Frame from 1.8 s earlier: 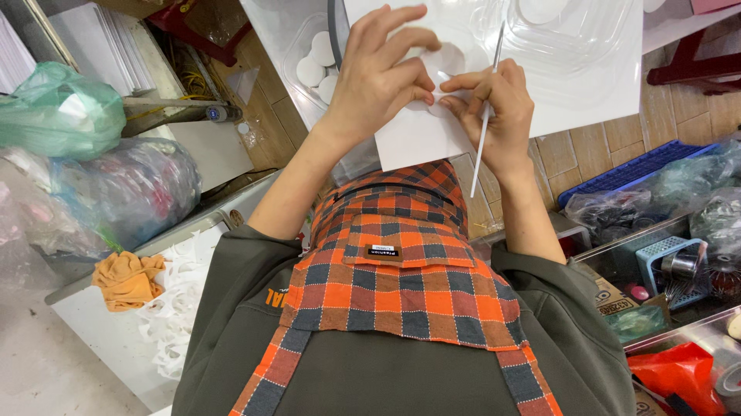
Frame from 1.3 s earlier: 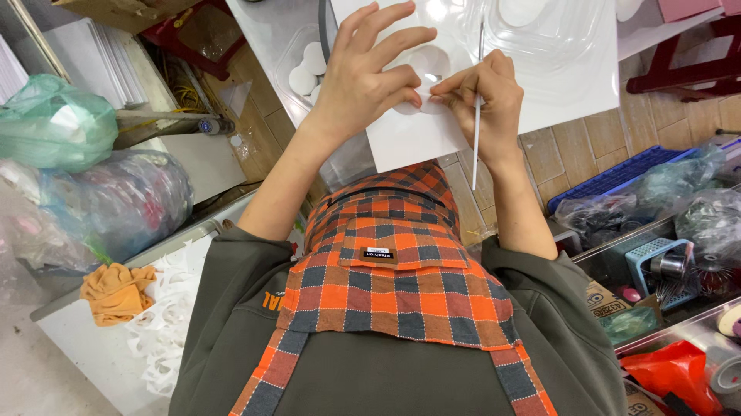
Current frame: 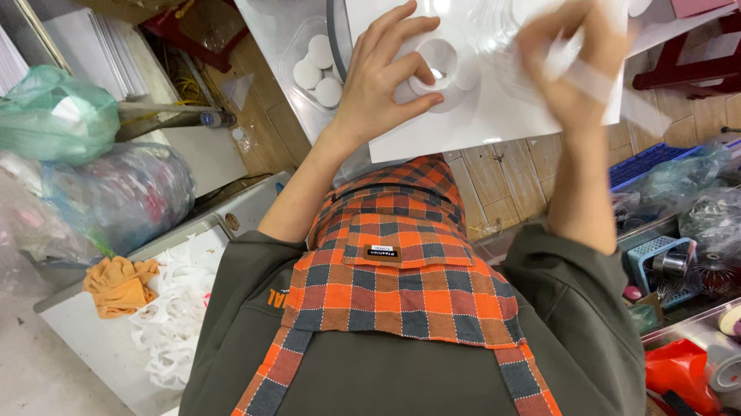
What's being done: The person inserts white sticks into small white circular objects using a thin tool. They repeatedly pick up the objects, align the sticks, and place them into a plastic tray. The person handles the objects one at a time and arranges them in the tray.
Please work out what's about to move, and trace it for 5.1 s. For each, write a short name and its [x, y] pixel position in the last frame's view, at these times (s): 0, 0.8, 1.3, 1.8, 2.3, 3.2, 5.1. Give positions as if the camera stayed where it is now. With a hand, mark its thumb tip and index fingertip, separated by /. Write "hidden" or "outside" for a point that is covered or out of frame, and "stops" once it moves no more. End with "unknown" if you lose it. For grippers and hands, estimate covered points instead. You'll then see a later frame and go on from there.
thin white paintbrush: [591, 81] [537, 131] [542, 112] [548, 89] [555, 62] [507, 113] [564, 36]
white layered paper flower: [438, 65] [442, 69] [449, 74] stops
left hand: [437, 99]/[418, 87] [450, 109]/[427, 81] [446, 107]/[440, 85] [442, 104]/[435, 82] [445, 104]/[438, 77] [442, 110]/[434, 86] [434, 76]/[438, 62]
right hand: [524, 36]/[545, 40] [504, 91]/[524, 93] unknown

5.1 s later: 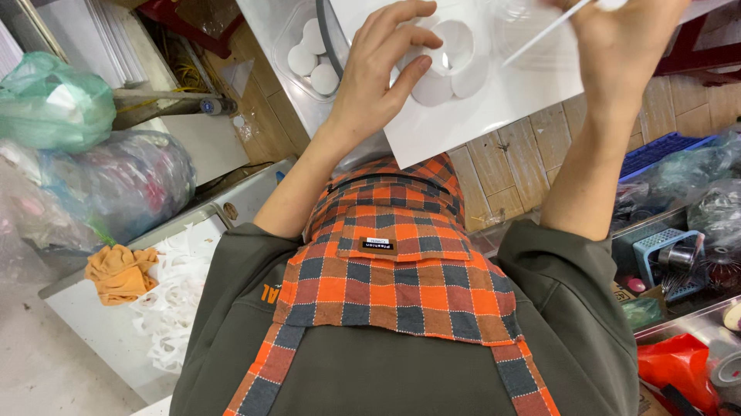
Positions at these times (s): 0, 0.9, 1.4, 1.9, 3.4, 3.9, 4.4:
thin white paintbrush: [567, 15] [501, 53] [504, 70] [512, 52] hidden hidden [575, 51]
white layered paper flower: [447, 53] [447, 56] [452, 43] [455, 40] [444, 53] [439, 41] [437, 41]
left hand: [428, 60]/[433, 45] [454, 76]/[444, 23] [454, 75]/[442, 57] [453, 72]/[438, 60] [431, 82]/[424, 62] [443, 70]/[424, 66] [441, 68]/[424, 57]
right hand: [540, 19]/[563, 8] [465, 54]/[497, 45] [468, 72]/[480, 77] [463, 69]/[475, 64] unknown

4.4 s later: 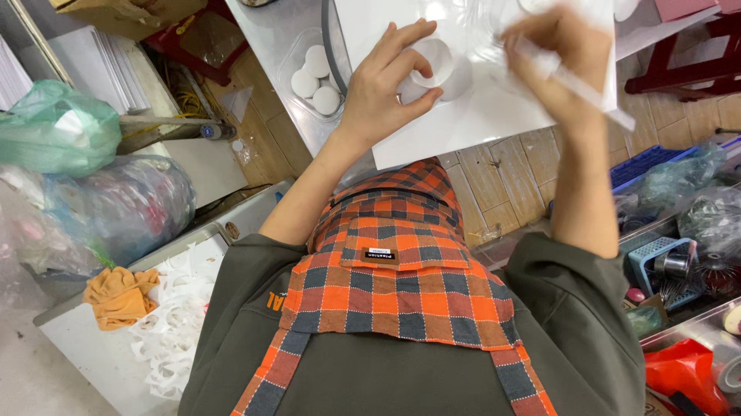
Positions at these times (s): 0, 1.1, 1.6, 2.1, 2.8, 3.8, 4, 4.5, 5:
thin white paintbrush: [556, 72] hidden hidden [571, 30] [469, 50] [471, 85] [475, 86] [473, 78] [481, 87]
round white paper petal: hidden hidden hidden [509, 25] [434, 65] [431, 54] hidden hidden hidden
left hand: [435, 89]/[419, 79] [425, 94]/[434, 54] [426, 93]/[431, 51] [431, 93]/[429, 45] [438, 75]/[426, 36] [426, 83]/[415, 74] [424, 86]/[419, 81] [426, 103]/[410, 89] [430, 104]/[411, 94]

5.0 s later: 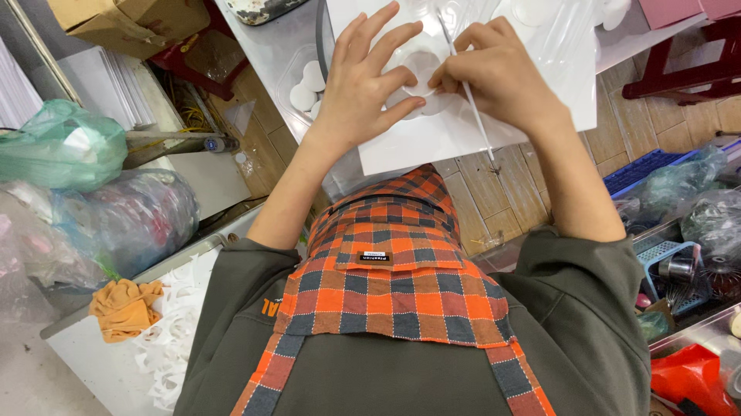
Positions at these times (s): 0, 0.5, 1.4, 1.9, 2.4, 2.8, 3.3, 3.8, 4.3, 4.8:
thin white paintbrush: [467, 87] [454, 84] [541, 95] [553, 101] [576, 105] [546, 129] hidden hidden hidden hidden
white layered paper flower: [421, 69] [411, 73] [401, 74] [395, 60] [376, 61] [354, 73] [363, 63] [335, 71] [334, 84] [348, 88]
glossy white square board: [465, 67] [465, 67] [446, 76] [439, 64] [417, 48] [392, 61] [394, 42] stops
left hand: [418, 104]/[399, 95] [414, 103]/[406, 99] [428, 69]/[423, 20] [417, 59]/[403, 11] [409, 60]/outside [388, 67]/outside [388, 67]/[372, 20] [273, 85]/[320, 26] [301, 86]/[333, 55] [317, 84]/[349, 65]
right hand: [452, 87]/[446, 87] [434, 88]/[451, 88] [515, 79]/[528, 70] [520, 97]/[533, 93] [539, 100]/[555, 93] [546, 87]/[541, 89] [443, 70]/[452, 46] outside [354, 65]/[352, 62] [348, 73]/[354, 68]

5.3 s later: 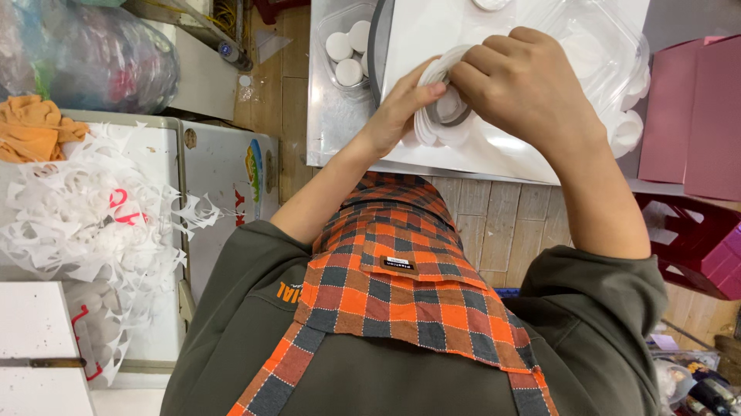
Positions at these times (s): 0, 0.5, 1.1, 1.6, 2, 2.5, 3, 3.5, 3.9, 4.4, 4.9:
white layered paper flower: [447, 98] [451, 100] [435, 113] [438, 112] [444, 109] [472, 73] [457, 95] [453, 105] [438, 108] [441, 99] [451, 88]
left hand: [437, 82]/[460, 63] [435, 84]/[463, 47] [416, 91]/[453, 53] [423, 92]/[456, 47] [437, 81]/[463, 45] [458, 102]/[454, 26] [444, 86]/[456, 46] [445, 94]/[456, 62] [426, 85]/[453, 52] [441, 74]/[452, 42] [448, 86]/[455, 43]
right hand: [471, 80]/[482, 85] [468, 86]/[480, 92] [448, 94]/[448, 97] [447, 101]/[442, 100] [455, 91]/[454, 95] [496, 64]/[501, 62] [478, 85]/[483, 82] [480, 90]/[483, 99] [461, 89]/[468, 101] [465, 88]/[469, 95] [475, 81]/[482, 79]

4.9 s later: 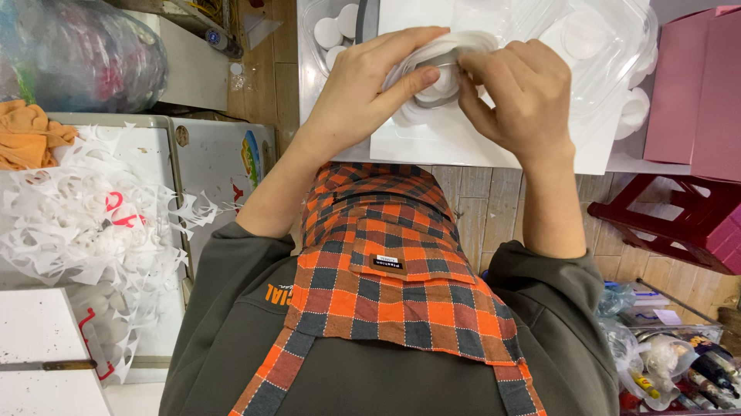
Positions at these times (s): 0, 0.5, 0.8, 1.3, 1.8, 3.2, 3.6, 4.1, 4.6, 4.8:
white layered paper flower: [440, 76] [438, 95] [433, 100] [435, 94] [460, 57] [440, 95] [442, 94] [446, 95] [466, 60] [450, 57]
left hand: [436, 76]/[443, 29] [419, 78]/[444, 39] [417, 73]/[444, 42] [427, 60]/[436, 48] [443, 81]/[446, 10] [452, 61]/[456, 56] [449, 84]/[461, 45] [434, 74]/[451, 34] [439, 75]/[442, 18] [435, 76]/[444, 20]
right hand: [466, 68]/[472, 66] [461, 75]/[458, 75] [456, 84]/[455, 84] [455, 77]/[453, 81] [495, 49]/[499, 43] [458, 80]/[473, 83] [456, 67]/[471, 72] [471, 74]/[468, 77] [487, 54]/[489, 54] [472, 51]/[480, 50]

